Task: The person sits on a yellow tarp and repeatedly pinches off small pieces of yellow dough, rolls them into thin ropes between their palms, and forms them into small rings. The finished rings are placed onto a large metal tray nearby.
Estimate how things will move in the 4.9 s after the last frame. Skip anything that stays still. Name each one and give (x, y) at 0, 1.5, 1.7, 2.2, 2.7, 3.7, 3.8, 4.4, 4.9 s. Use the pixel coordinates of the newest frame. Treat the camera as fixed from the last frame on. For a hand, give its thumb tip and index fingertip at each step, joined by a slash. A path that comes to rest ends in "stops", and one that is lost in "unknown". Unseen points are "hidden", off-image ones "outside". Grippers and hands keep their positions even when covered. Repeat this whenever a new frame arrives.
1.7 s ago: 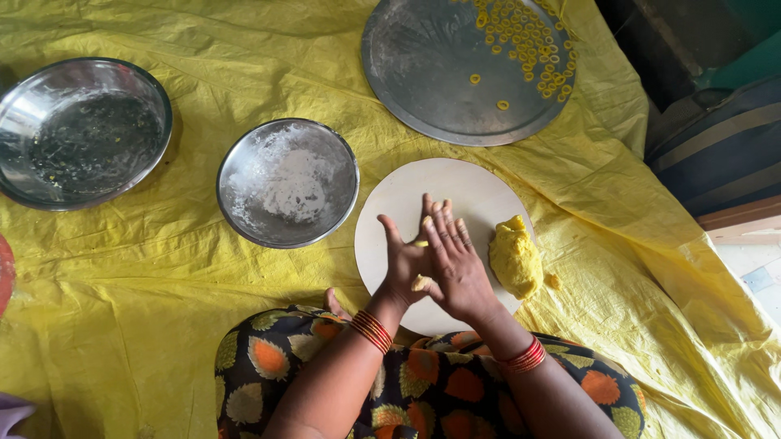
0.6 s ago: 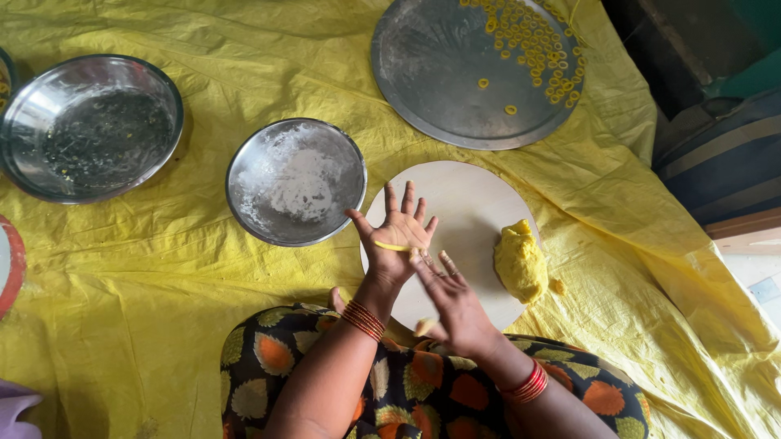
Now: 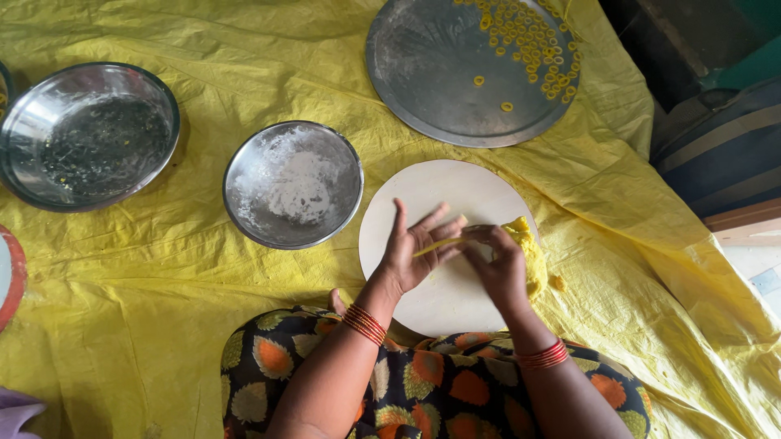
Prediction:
small yellow dough piece: (439, 245) (464, 242) (463, 244) (465, 247) (462, 247) (466, 249) (463, 254) (465, 263) (455, 253)
left hand: (395, 202)/(445, 204) (456, 239)/(462, 227) (456, 242)/(460, 232) (461, 250)/(466, 244) (455, 246)/(460, 245) (457, 243)/(463, 246) (456, 246)/(461, 248) (459, 255)/(462, 258) (440, 250)/(447, 252)
right hand: (462, 248)/(464, 237) (473, 246)/(474, 233) (472, 250)/(471, 237) (472, 249)/(473, 239) (469, 252)/(468, 235) (474, 250)/(471, 238) (472, 251)/(468, 239) (469, 264)/(467, 251) (493, 254)/(489, 238)

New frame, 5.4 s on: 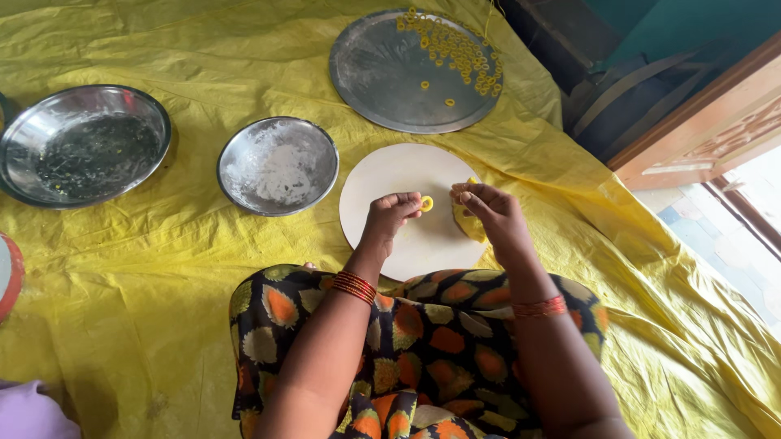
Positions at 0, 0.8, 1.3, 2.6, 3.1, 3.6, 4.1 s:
small yellow dough piece: (426, 204) (415, 204) (416, 210) (422, 212) (423, 210) (423, 216) (417, 244)
right hand: (463, 195)/(456, 188) (443, 197)/(441, 192) (426, 210)/(423, 195) (429, 211)/(428, 205) (435, 203)/(430, 198) (431, 203)/(426, 205) (435, 216)/(432, 206)

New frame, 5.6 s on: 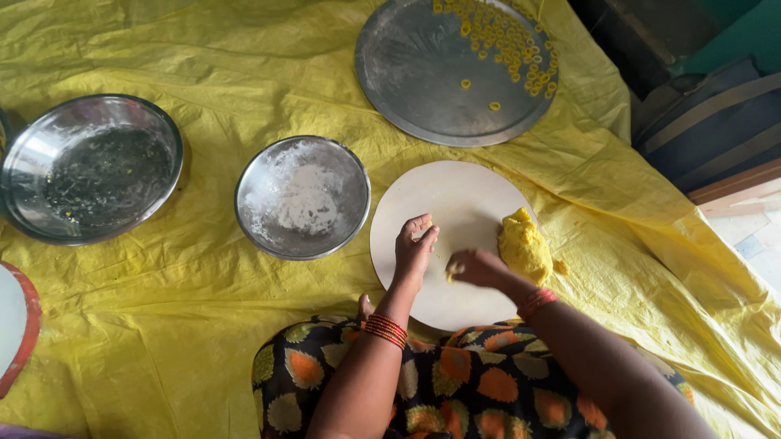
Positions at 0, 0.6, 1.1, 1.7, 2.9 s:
small yellow dough piece: (450, 274) (438, 179) (438, 179) (451, 97) (444, 59)
left hand: (437, 228)/(430, 217) (435, 227)/(428, 215) (405, 211)/(392, 199) (412, 211)/(402, 200) (439, 231)/(430, 226)
right hand: (453, 274)/(449, 266) (512, 122)/(511, 105) (454, 184)/(453, 179) (464, 119)/(460, 110) (560, 231)/(565, 219)

